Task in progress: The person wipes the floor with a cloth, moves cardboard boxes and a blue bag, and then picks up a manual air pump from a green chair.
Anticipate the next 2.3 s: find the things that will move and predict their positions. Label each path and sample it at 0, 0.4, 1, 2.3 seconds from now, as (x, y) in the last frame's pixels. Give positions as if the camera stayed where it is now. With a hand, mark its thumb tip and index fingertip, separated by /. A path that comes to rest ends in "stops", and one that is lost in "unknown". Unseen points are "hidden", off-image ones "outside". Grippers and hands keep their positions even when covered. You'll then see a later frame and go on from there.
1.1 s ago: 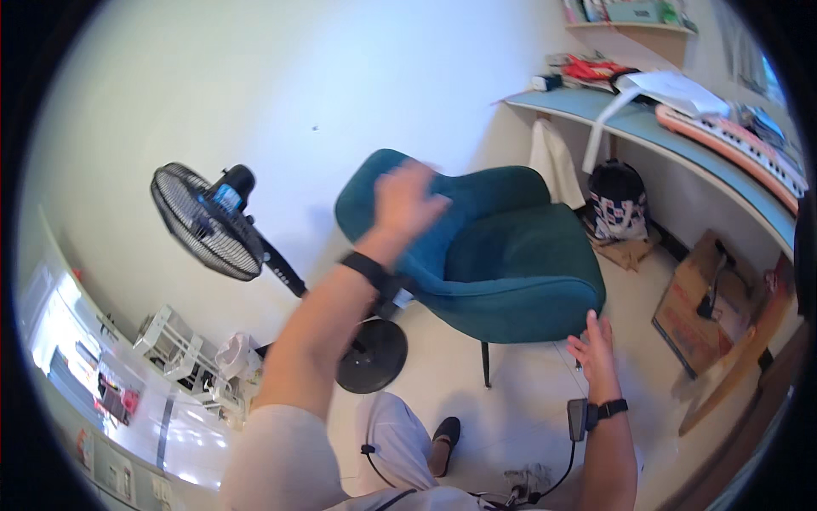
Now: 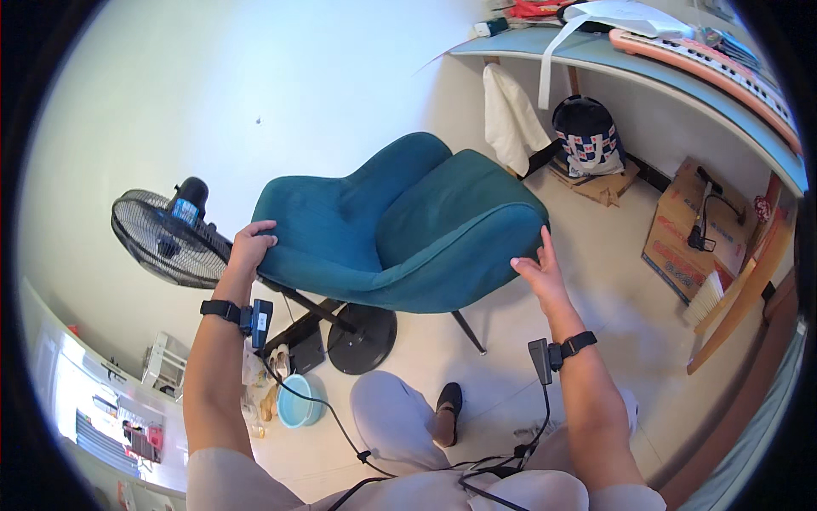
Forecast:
green upholstered armchair: (406, 233) (414, 223) (421, 218) (403, 230)
left hand: (274, 238)/(277, 221) (285, 210)/(287, 192) (288, 206)/(294, 188) (476, 318)/(487, 290)
right hand: (514, 260)/(545, 227) (504, 261)/(526, 232) (507, 244)/(528, 211) (570, 301)/(575, 276)

